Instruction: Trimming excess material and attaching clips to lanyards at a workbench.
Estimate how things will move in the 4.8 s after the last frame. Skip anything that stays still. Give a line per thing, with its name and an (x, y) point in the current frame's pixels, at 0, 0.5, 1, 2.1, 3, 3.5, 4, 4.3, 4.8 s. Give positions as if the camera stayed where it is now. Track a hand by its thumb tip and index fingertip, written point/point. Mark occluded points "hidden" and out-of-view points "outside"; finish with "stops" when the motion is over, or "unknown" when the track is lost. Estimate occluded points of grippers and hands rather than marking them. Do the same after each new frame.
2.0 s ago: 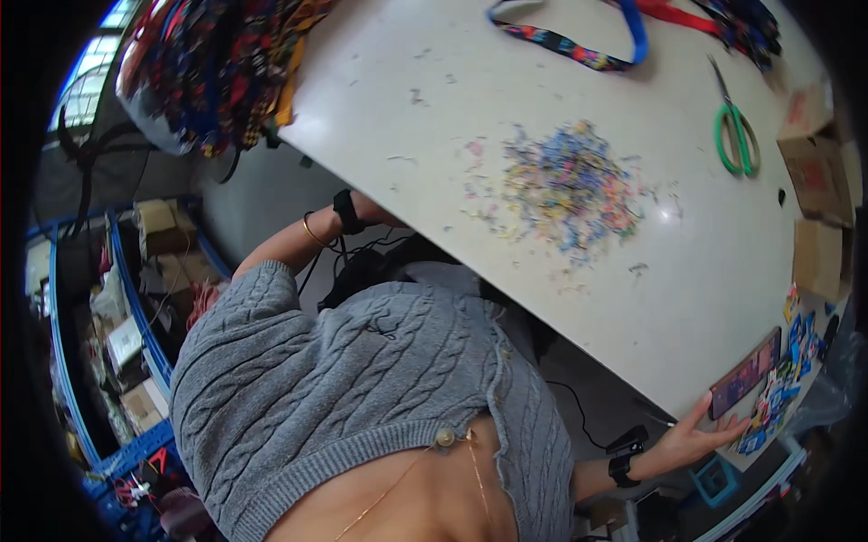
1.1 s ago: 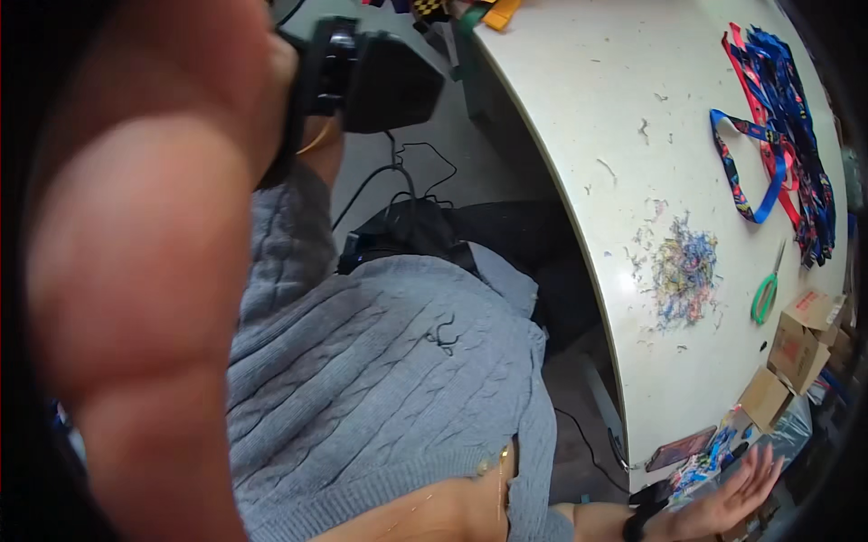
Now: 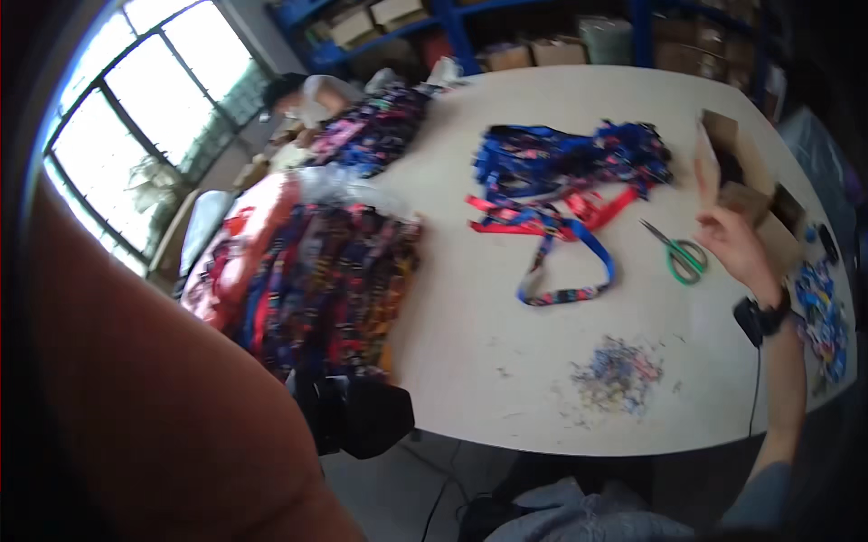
green-handled scissors: (675, 252) (679, 265) (663, 251) (671, 235) (654, 263) (643, 288) (643, 291) (643, 295) (646, 302)
blue printed lanyard: (563, 264) (563, 264) (593, 265) (593, 267) (581, 258) (584, 255) (583, 254) (582, 256) (575, 255)
left hand: (410, 257)/(365, 73) (514, 260)/(422, 99) (578, 307)/(579, 292) (607, 284)/(616, 289) (583, 251)/(591, 259) (583, 243)/(600, 259) (608, 266)/(614, 286) (613, 278)/(617, 303) (613, 276)/(602, 308)
right hand: (707, 239)/(707, 220) (687, 277)/(697, 265) (654, 277)/(655, 249) (673, 259)/(676, 253) (690, 271)/(650, 299) (681, 285)/(644, 326) (698, 275)/(635, 338) (698, 283)/(624, 329) (708, 291)/(625, 336)

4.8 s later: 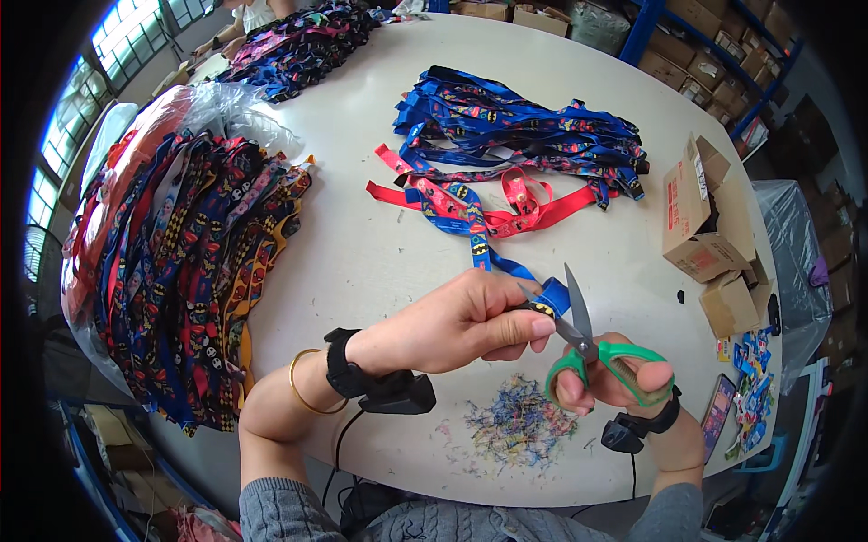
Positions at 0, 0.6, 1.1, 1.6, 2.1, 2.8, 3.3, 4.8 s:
green-handled scissors: (589, 352) (591, 356) (667, 268) (603, 292) (632, 259) (629, 296) (603, 319) (589, 344)
blue printed lanyard: (502, 264) (490, 262) (507, 292) (505, 290) (528, 284) (501, 274) (524, 271) (545, 274)
left hand: (556, 319)/(526, 352) (557, 322)/(530, 357) (572, 398)/(549, 403) (545, 348)/(549, 351) (518, 266)/(514, 247) (466, 250)/(464, 260) (504, 249)/(520, 242) (522, 276)/(557, 268)
right hand: (679, 372)/(546, 377) (689, 367)/(556, 387) (734, 310)/(631, 333) (577, 343)/(585, 317) (623, 294)/(637, 277) (637, 363)/(605, 317) (640, 376)/(572, 355) (662, 363)/(563, 387)

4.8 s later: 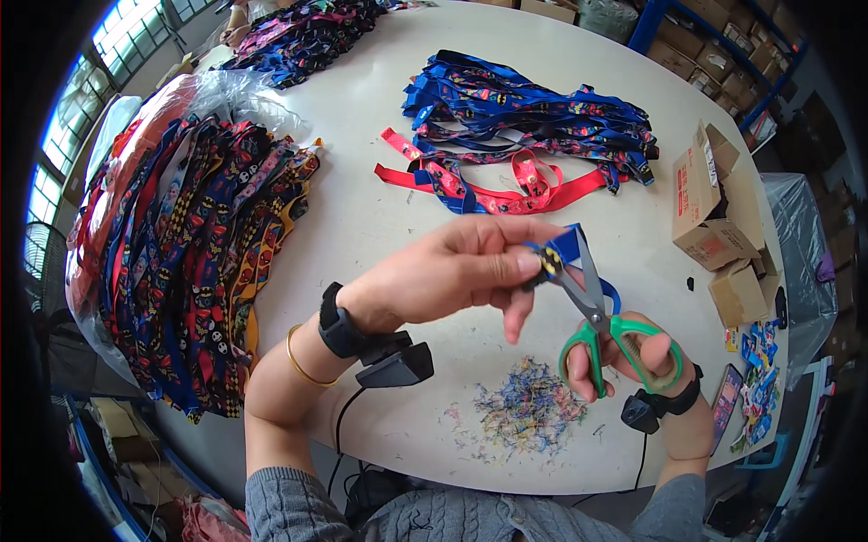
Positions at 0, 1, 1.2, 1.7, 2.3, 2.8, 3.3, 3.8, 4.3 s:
green-handled scissors: (602, 325) (604, 330) (603, 324) (632, 309) (625, 336) (603, 297) (635, 256) (625, 274) (625, 274)
blue printed lanyard: (559, 252) (562, 261) (560, 261) (566, 269) (561, 256) (557, 266) (570, 271) (563, 268) (536, 254)
left hand: (536, 253)/(571, 247) (567, 293)/(553, 323) (570, 298)/(549, 328) (564, 296)/(559, 314) (558, 277)/(565, 290) (561, 289)/(551, 302) (546, 291)/(558, 288) (547, 281)/(568, 255) (536, 322)/(533, 327)
right hand: (677, 345)/(575, 370) (697, 342)/(576, 376) (698, 332)/(578, 383) (730, 337)/(614, 351) (718, 364)/(610, 376) (692, 288)/(600, 361) (643, 276)/(658, 272) (606, 297)/(622, 266) (728, 254)/(741, 238)

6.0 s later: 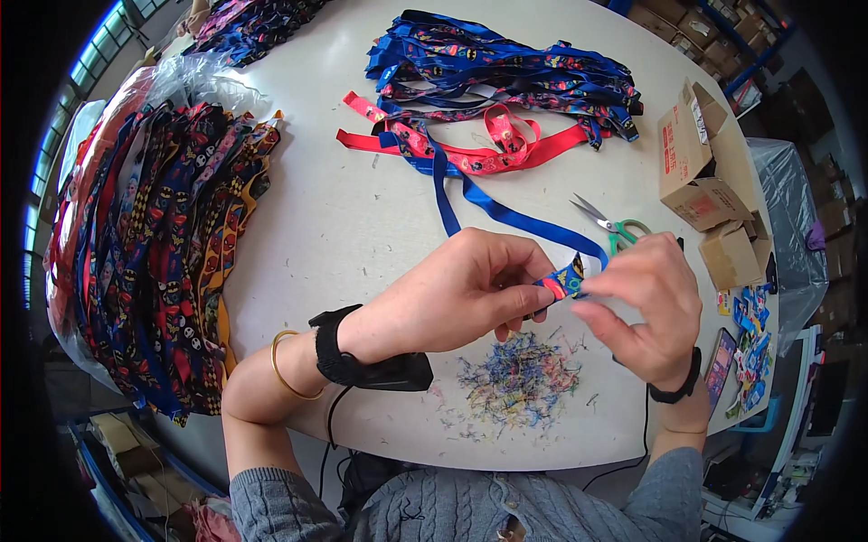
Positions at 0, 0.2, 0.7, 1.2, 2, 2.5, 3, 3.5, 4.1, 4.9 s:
blue printed lanyard: (509, 217) (508, 215) (508, 217) (505, 214) (534, 209) (530, 206) (508, 211) stops
left hand: (552, 301)/(551, 303) (554, 305)/(550, 303) (552, 292)/(551, 297) (555, 275)/(554, 287) (526, 286)/(523, 280) (525, 281)/(518, 279) (534, 278)/(531, 279) (536, 292)/(532, 289) (544, 284)/(537, 283) (546, 269)/(541, 277)
right hand: (587, 289)/(606, 273) (576, 299)/(592, 285) (586, 289)/(597, 281) (574, 299)/(586, 289) (546, 295)/(562, 273) (543, 300)/(545, 282) (560, 311)/(562, 290) (553, 309)/(560, 277) (564, 299)/(570, 288) (565, 307)/(571, 292)

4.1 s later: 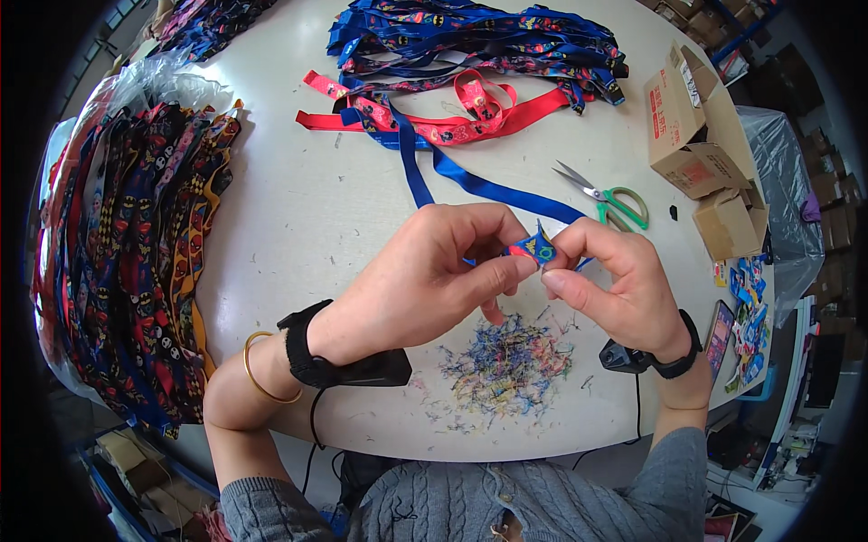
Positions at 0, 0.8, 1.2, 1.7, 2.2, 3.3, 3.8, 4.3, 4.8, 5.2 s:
green-handled scissors: (604, 198) (604, 198) (604, 198) (604, 198) (602, 199) (605, 286) (572, 257) (556, 245) (534, 244) (542, 239)
blue printed lanyard: (481, 187) (481, 188) (479, 190) (473, 187) (515, 199) (517, 199) (517, 197) (521, 187) (533, 192) (539, 208)
left hand: (531, 267)/(523, 266) (532, 251)/(527, 259) (537, 252)/(533, 266) (527, 281)/(527, 255) (517, 247)/(513, 249) (470, 155)/(490, 169) (472, 161)/(492, 172) (488, 172)/(497, 181) (494, 181)/(498, 189) (515, 214)/(508, 219)
right hand: (554, 282)/(561, 269) (557, 291)/(562, 273) (573, 263)/(576, 238) (565, 259)/(570, 248) (620, 220)/(626, 198) (636, 343)/(614, 277) (605, 337)/(588, 270) (571, 320)/(574, 266) (577, 312)/(568, 271) (605, 300)/(579, 258)

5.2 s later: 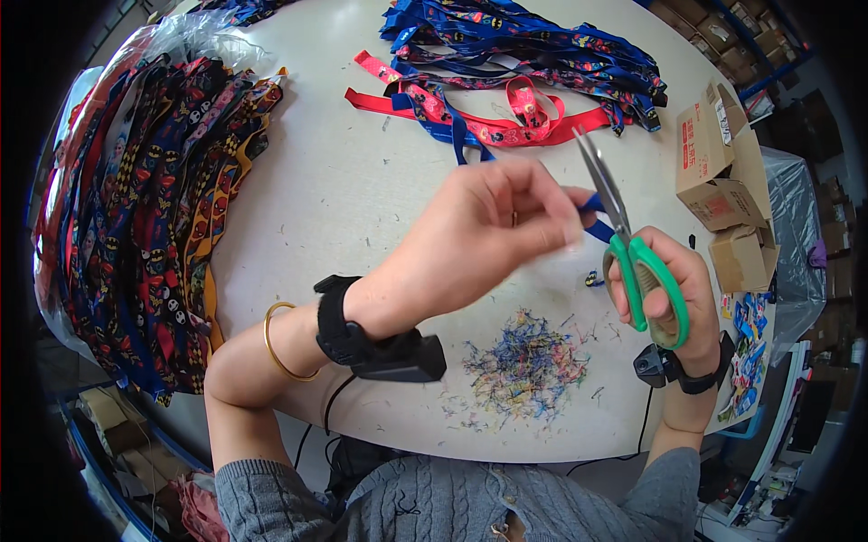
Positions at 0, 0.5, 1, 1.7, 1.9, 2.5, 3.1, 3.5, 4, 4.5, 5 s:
green-handled scissors: (627, 241) (651, 207) (653, 216) stops
blue printed lanyard: (594, 217) (524, 189) (536, 191) (550, 194) (539, 198) (546, 202) (476, 187) (475, 185) (474, 184) (472, 186) (472, 177)
left hand: (571, 220)/(563, 223) (551, 266)/(564, 253) (566, 272)/(567, 262) (545, 182)/(534, 165) (531, 184)/(521, 177) (547, 188)/(554, 174) (571, 277)/(566, 270) (565, 279)/(563, 273) (564, 275)/(559, 269) (564, 278)/(562, 277) (563, 269)/(559, 274)
right hand: (644, 308)/(615, 270) (632, 235)/(664, 224) (638, 234)/(652, 216) (609, 293)/(626, 274) (590, 278)/(608, 261) (614, 250)/(618, 246) (601, 268)/(598, 260) (605, 255)/(609, 262) (594, 288)/(605, 281) (588, 289)/(594, 286) (610, 268)/(628, 247)

